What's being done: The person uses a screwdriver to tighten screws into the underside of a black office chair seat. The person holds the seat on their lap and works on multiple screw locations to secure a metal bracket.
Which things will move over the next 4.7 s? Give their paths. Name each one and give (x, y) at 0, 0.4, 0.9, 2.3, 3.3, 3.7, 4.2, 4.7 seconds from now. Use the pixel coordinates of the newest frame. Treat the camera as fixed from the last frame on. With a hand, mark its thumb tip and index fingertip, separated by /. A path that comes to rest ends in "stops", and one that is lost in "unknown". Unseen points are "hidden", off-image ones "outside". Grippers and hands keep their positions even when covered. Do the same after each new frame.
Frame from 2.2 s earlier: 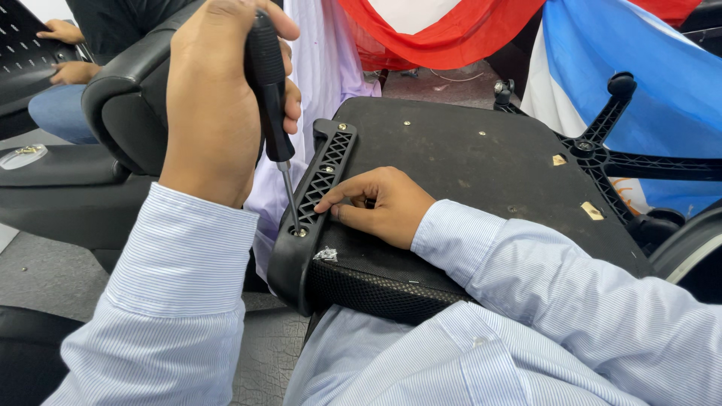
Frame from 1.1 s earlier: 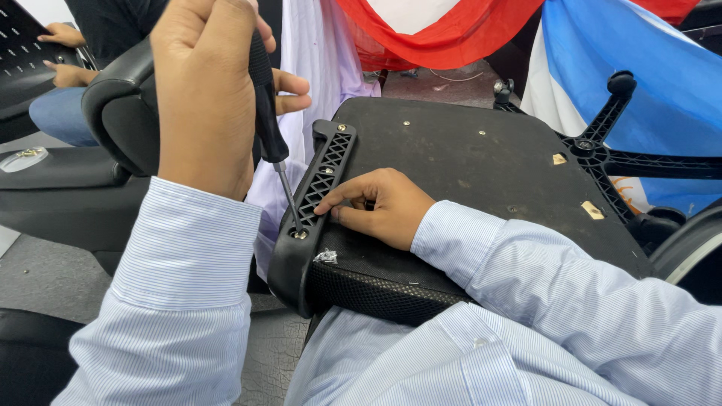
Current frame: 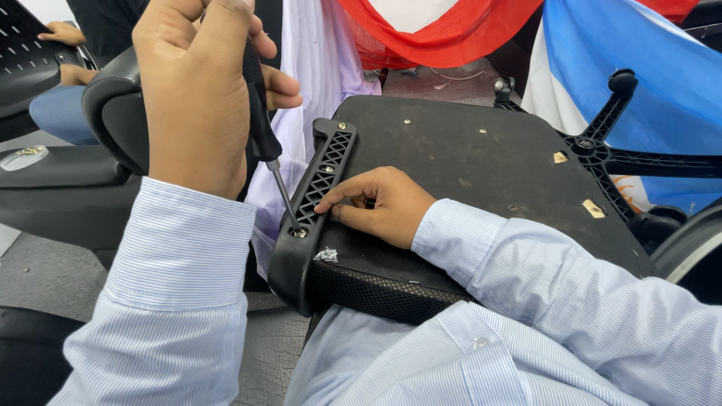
black-handled screwdriver: (259, 122) (260, 130) (263, 124) (287, 137) (267, 125) (262, 128) (267, 124) (255, 130)
left hand: outside/(247, 17) (263, 5)/(258, 15) outside/(254, 30) (297, 10)/(284, 10) (253, 2)/(268, 27) (217, 1)/(258, 50) (261, 11)/(264, 37) outside/(252, 38)

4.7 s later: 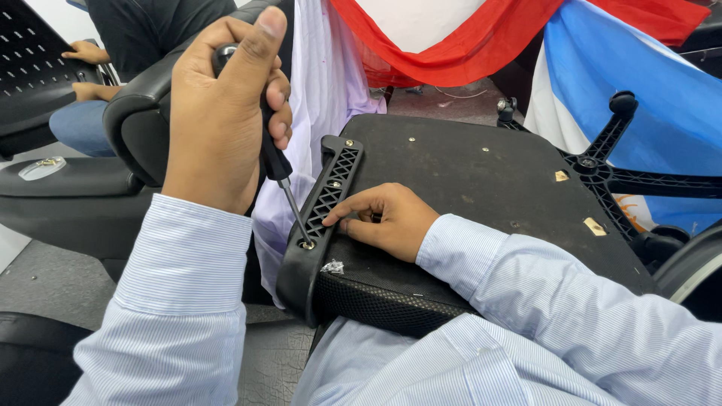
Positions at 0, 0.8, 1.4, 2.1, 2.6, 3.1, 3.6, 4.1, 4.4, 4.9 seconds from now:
black-handled screwdriver: (270, 144) (290, 140) (284, 138) (284, 140) (281, 139) (265, 139) (276, 142) (280, 139) (294, 145) (298, 140)
left hand: (268, 18)/(270, 60) (290, 30)/(297, 57) (258, 21)/(293, 64) (287, 26)/(290, 49) (257, 19)/(284, 58) (256, 28)/(256, 47) (235, 16)/(276, 56) (277, 25)/(283, 49) (313, 25)/(310, 57) (281, 21)/(297, 52)

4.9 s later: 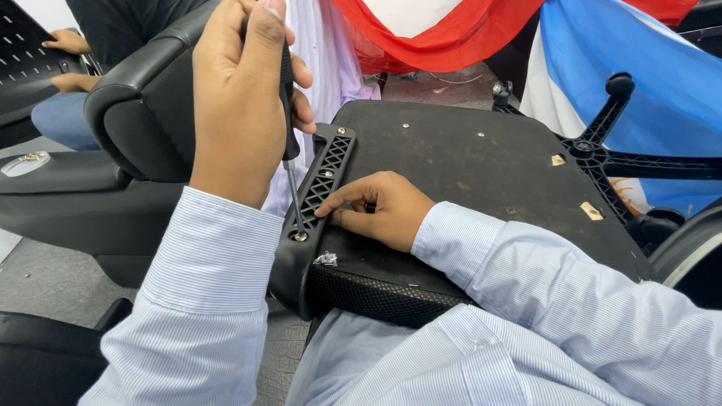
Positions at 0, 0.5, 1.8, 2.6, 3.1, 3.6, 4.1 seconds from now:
black-handled screwdriver: (288, 129) (290, 140) (276, 132) (240, 129) (245, 132) (283, 126) (279, 122)
left hand: (267, 2)/(284, 36) (315, 19)/(277, 43) outside/(270, 46) (174, 16)/(216, 48) (200, 8)/(208, 47) (268, 20)/(272, 41) (228, 17)/(289, 48)

